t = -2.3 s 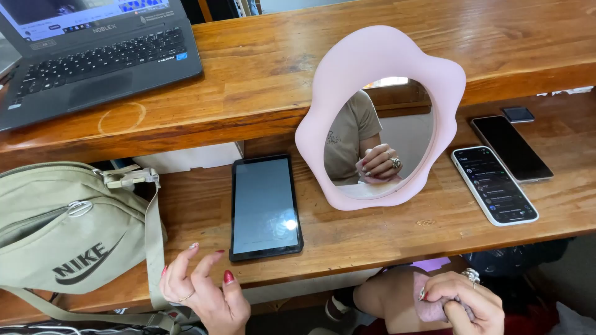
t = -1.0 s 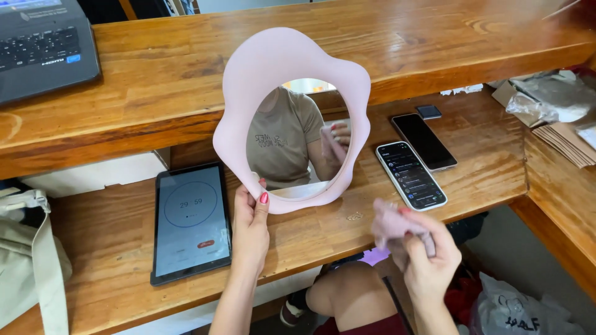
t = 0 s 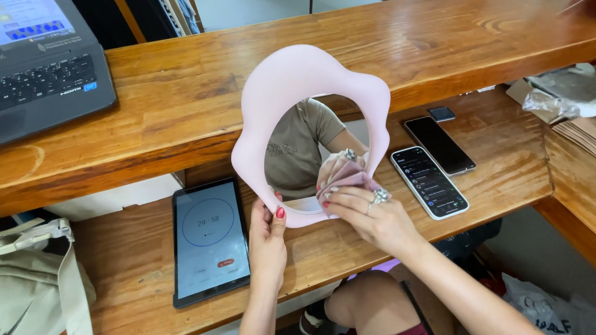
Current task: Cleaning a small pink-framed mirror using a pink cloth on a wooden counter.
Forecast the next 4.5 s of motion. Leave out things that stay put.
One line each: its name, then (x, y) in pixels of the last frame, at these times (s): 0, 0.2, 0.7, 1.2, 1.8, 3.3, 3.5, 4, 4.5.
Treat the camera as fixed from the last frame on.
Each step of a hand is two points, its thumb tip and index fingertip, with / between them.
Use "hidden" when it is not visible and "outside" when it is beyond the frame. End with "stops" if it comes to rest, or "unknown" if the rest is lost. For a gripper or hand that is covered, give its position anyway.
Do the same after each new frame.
pink cloth: (346, 183) (355, 133) (315, 178) (350, 124) (331, 198) (313, 181) (335, 188) (307, 121) (326, 191)
left hand: (282, 210)/(272, 190) (282, 211)/(276, 191) (280, 210)/(273, 190) (281, 211)/(272, 190) (279, 211)/(271, 192) (269, 193)/(274, 183) (268, 192)/(269, 172) (269, 192)/(269, 175) (268, 193)/(270, 177)
right hand: (338, 208)/(325, 205) (346, 144)/(334, 141) (304, 198)/(288, 195) (337, 136)/(324, 131) (328, 221)/(317, 218) (312, 202)/(300, 198) (340, 208)/(327, 203) (302, 135)/(287, 128) (325, 206)/(317, 203)

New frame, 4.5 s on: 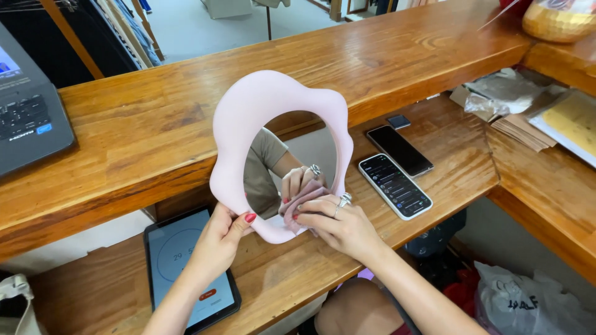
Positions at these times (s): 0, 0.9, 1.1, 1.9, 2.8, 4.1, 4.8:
pink cloth: (305, 205) (274, 184) (280, 139) (271, 159) (336, 133) (298, 127) (318, 207)
left hand: (248, 215)/(249, 199) (250, 212)/(249, 193) (248, 214)/(246, 195) (249, 214)/(247, 205) (249, 214)/(231, 185) stops
right hand: (306, 220)/(298, 218) (275, 205)/(255, 200) (277, 153)/(262, 142) (264, 182)/(255, 171) (322, 143)/(316, 143) (297, 135)/(289, 124) (314, 228)/(307, 217)

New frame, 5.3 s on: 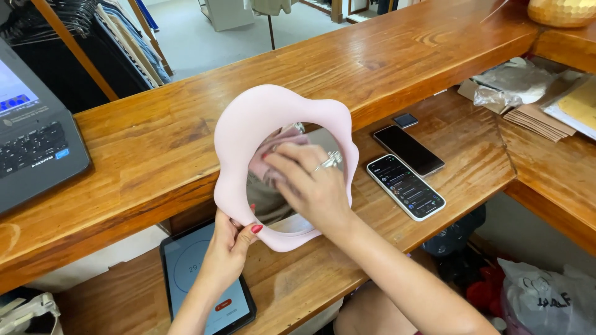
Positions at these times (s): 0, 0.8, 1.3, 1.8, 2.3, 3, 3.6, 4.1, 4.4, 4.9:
pink cloth: (277, 158) (325, 206) (272, 161) (321, 202) (284, 156) (343, 194) (270, 177) (273, 165) (287, 147) (272, 184)
right hand: (279, 171)/(271, 156) (326, 221)/(318, 206) (277, 169)/(266, 155) (327, 217)/(313, 214) (280, 171)/(268, 161) (339, 209)/(330, 201) (267, 197)/(257, 186) (270, 178)/(259, 168) (289, 161)/(277, 149) (269, 200)/(258, 189)

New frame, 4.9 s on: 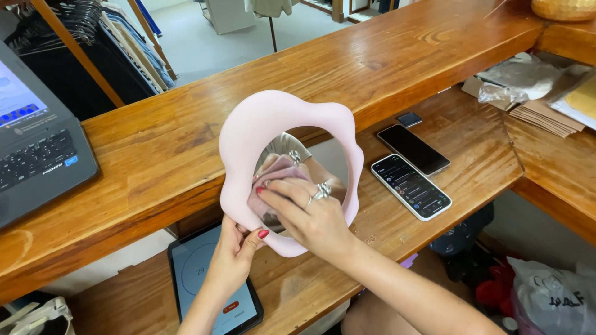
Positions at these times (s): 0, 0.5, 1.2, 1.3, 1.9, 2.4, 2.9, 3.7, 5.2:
pink cloth: (277, 186) (337, 162) (291, 205) (279, 184) (345, 174) (340, 197) (281, 159) (324, 196) (291, 164)
right hand: (274, 202)/(264, 191) (338, 173)/(331, 161) (280, 227)/(269, 222) (275, 205)/(261, 192) (353, 186)/(343, 165) (350, 201)/(346, 183) (284, 175)/(270, 164) (329, 210)/(319, 194) (279, 183)/(270, 171)

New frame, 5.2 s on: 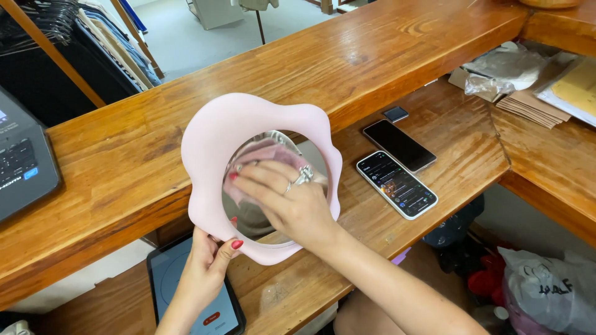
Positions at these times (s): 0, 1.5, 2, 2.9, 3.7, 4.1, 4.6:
pink cloth: (261, 169) (305, 213) (257, 156) (280, 156) (282, 229) (251, 163) (286, 230)
right hand: (249, 190)/(238, 179) (301, 234)/(288, 230) (257, 167)/(245, 158) (284, 170)/(270, 163) (280, 251)/(266, 247) (254, 175)/(242, 163) (286, 249)/(279, 242)

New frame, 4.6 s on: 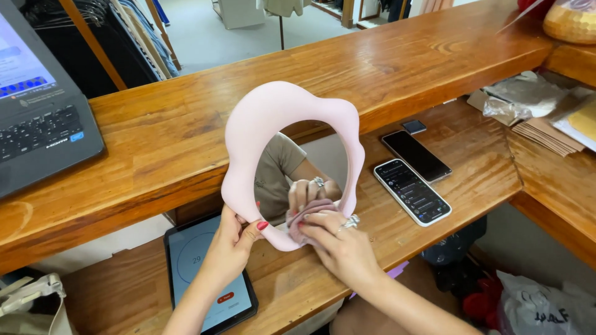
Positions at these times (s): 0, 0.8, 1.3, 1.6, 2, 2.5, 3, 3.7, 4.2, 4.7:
pink cloth: (310, 219) (333, 191) (278, 190) (315, 146) (331, 211) (282, 177) (332, 152) (291, 206) (297, 160) (291, 173)
right hand: (308, 236)/(302, 229) (334, 206)/(330, 190) (274, 200)/(268, 186) (322, 155)/(312, 136) (325, 224)/(323, 214) (275, 193)/(266, 180) (339, 162)/(323, 154) (285, 226)/(283, 217) (294, 179)/(286, 167) (282, 193)/(282, 181)

